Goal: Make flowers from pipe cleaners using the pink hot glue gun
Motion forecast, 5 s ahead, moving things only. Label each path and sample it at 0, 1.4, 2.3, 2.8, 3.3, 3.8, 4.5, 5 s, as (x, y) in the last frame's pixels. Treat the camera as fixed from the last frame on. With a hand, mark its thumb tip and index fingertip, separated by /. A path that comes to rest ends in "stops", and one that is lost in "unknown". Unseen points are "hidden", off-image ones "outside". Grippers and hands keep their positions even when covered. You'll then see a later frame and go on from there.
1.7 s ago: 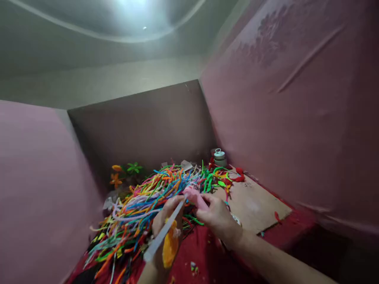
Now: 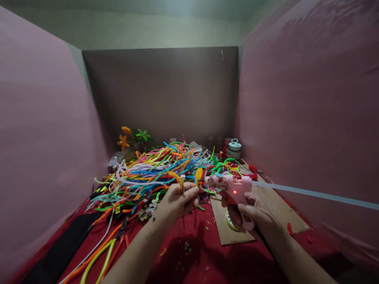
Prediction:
pink hot glue gun: (238, 189) (266, 195) (271, 198) stops
orange pipe cleaner flower on wire stem: (177, 179) (176, 185) (186, 195) (192, 190) (204, 187) (207, 188) (211, 193) (213, 196)
orange pipe cleaner petal: (198, 175) (197, 177) (223, 199) (229, 203) (236, 197) (226, 198) (221, 201) (224, 201)
left hand: (200, 188)/(204, 193) (200, 192)/(203, 194) (216, 215)/(220, 221) (212, 202)/(208, 199) (205, 199)/(210, 200) (209, 203)/(208, 209) (210, 206)/(214, 212) (212, 207)/(216, 217)
right hand: (238, 206)/(226, 205) (274, 204)/(266, 194) (224, 206)/(220, 191) (233, 205)/(236, 200) (241, 199)/(245, 195) (228, 201)/(231, 194) (219, 203)/(218, 201) (222, 202)/(221, 201)

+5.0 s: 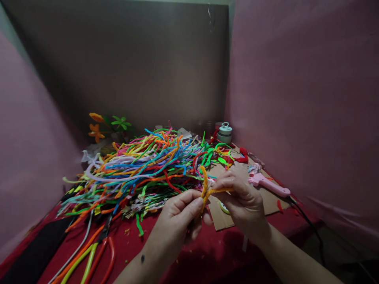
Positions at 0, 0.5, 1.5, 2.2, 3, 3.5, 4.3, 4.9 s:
orange pipe cleaner flower on wire stem: (205, 186) (205, 188) (208, 189) (210, 192) (189, 181) (194, 187) (184, 174) (183, 173)
orange pipe cleaner petal: (217, 191) (217, 192) (217, 194) (221, 200) hidden hidden hidden hidden
left hand: (204, 199)/(208, 208) (206, 202)/(206, 214) (209, 205)/(210, 214) (207, 208)/(214, 211) (192, 194)/(200, 208) (199, 204)/(200, 206) (189, 189)/(194, 197) (187, 186)/(192, 195)
right hand: (215, 192)/(214, 192) (216, 194)/(215, 194) (220, 196)/(217, 195) (212, 205)/(215, 186) (210, 202)/(203, 194) (202, 202)/(197, 206) (234, 165)/(228, 166) (224, 152)/(225, 150)

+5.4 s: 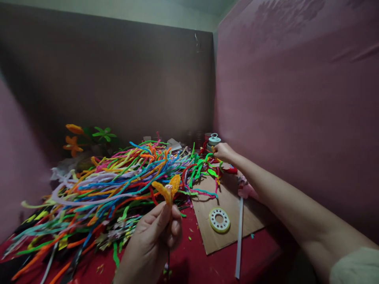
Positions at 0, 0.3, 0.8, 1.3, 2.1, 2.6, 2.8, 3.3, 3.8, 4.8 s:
pink hot glue gun: (247, 190) (247, 190) (247, 190) (247, 190) (245, 191) (248, 191) (256, 194) (237, 239) (230, 239) (216, 230)
orange pipe cleaner flower on wire stem: (169, 192) (168, 190) (161, 190) (171, 191) (178, 194) (177, 192) (175, 190) (173, 191) (171, 190) (155, 187)
orange pipe cleaner petal: hidden (216, 149) (181, 208) (191, 210) (199, 197) (199, 194) (198, 193) (194, 192) (192, 191) (176, 186)
left hand: (172, 206)/(179, 216) (170, 204)/(177, 214) (166, 203)/(174, 211) (173, 207)/(181, 215) (181, 208)/(187, 219) (181, 207)/(186, 218) (177, 205)/(185, 215) (175, 205)/(184, 216) (174, 205)/(183, 216) (157, 200)/(166, 211)
right hand: (211, 155)/(212, 152) (215, 147)/(218, 146) (196, 214)/(197, 209) (193, 230)/(195, 230) (242, 197)/(235, 187) (257, 200)/(249, 183) (257, 212)/(250, 196) (241, 268)/(231, 232) (235, 264)/(225, 229) (228, 249)/(209, 226)

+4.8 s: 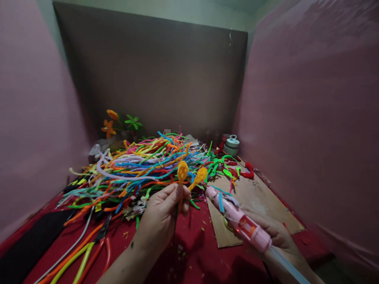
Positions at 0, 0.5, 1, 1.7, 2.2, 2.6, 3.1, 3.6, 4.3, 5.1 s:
pink hot glue gun: (240, 220) (219, 218) (220, 218) (243, 215) (264, 198) (262, 197) (271, 203) stops
orange pipe cleaner flower on wire stem: (182, 173) (173, 173) (170, 174) (170, 175) (174, 176) (175, 176) (185, 185) (189, 189) (204, 201) (208, 203)
orange pipe cleaner petal: (201, 175) (191, 176) (188, 178) (188, 178) (194, 179) (196, 180) (208, 193) (225, 208) (216, 205) (221, 212)
left hand: (183, 185)/(190, 195) (172, 185)/(180, 196) (170, 186)/(178, 196) (172, 188)/(179, 198) (177, 189)/(182, 197) (177, 188)/(183, 198) (185, 198)/(189, 210) (191, 203)/(199, 214) (201, 214)/(209, 230) (201, 214)/(205, 235)
right hand: (251, 241)/(232, 216) (226, 234)/(211, 215) (221, 238)/(211, 216) (248, 229)/(235, 211) (274, 206)/(263, 191) (273, 206)/(263, 195) (210, 205)/(211, 179) (222, 206)/(223, 205) (215, 206)/(211, 206) (215, 212)/(212, 211)

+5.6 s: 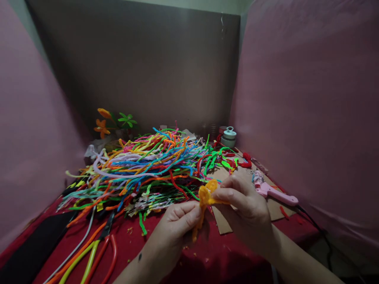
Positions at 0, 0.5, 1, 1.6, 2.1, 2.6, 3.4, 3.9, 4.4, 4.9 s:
orange pipe cleaner flower on wire stem: (207, 194) (202, 191) (207, 191) (217, 192) (216, 185) (208, 175) (197, 173) (193, 170) (204, 176) (203, 177)
orange pipe cleaner petal: (220, 201) (215, 188) (216, 202) (232, 200) hidden hidden hidden hidden hidden hidden
orange pipe cleaner petal: hidden hidden hidden hidden hidden hidden (236, 159) (221, 168) (220, 222) (224, 173)
left hand: (202, 207)/(207, 226) (198, 203)/(197, 225) (202, 210)/(207, 209) (202, 216)/(216, 199) (211, 205)/(221, 205) (208, 193)/(209, 204) (197, 188)/(201, 197) (199, 186)/(202, 189) (208, 193)/(211, 200) (209, 194)/(212, 200)
right hand: (216, 198)/(209, 201) (220, 198)/(229, 180) (207, 211)/(199, 209) (205, 211)/(209, 199) (213, 209)/(211, 203) (221, 199)/(208, 184) (240, 162)/(237, 165) (240, 180)/(239, 174) (216, 208)/(218, 213) (224, 185)/(224, 188)

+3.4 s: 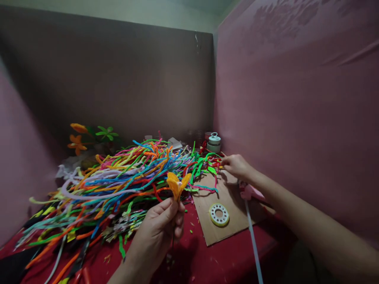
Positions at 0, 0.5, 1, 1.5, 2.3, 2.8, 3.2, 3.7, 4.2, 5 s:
pink hot glue gun: (249, 192) (249, 192) (249, 192) (249, 192) (247, 189) (256, 196) (238, 228) (238, 226) (235, 229) (236, 229)
orange pipe cleaner flower on wire stem: (178, 185) (173, 183) (184, 188) (183, 190) (184, 191) (179, 188) stops
orange pipe cleaner petal: (220, 165) (201, 178) (202, 236) (204, 183) (205, 195) (199, 191) (198, 192) stops
left hand: (178, 202)/(182, 211) (179, 200)/(183, 202) (188, 206)/(192, 213) (189, 207)/(193, 213) (189, 208)/(193, 214) (182, 205)/(188, 211) (184, 207)/(190, 211) (186, 210)/(191, 211) stops
right hand: (225, 168)/(221, 170) (220, 188)/(219, 182) (197, 221)/(200, 226) (204, 196)/(205, 199) (257, 193)/(252, 185) (256, 210)/(247, 194) (247, 243)/(231, 220) (246, 242)/(232, 217) (245, 247)/(230, 221) (245, 244)/(230, 219)

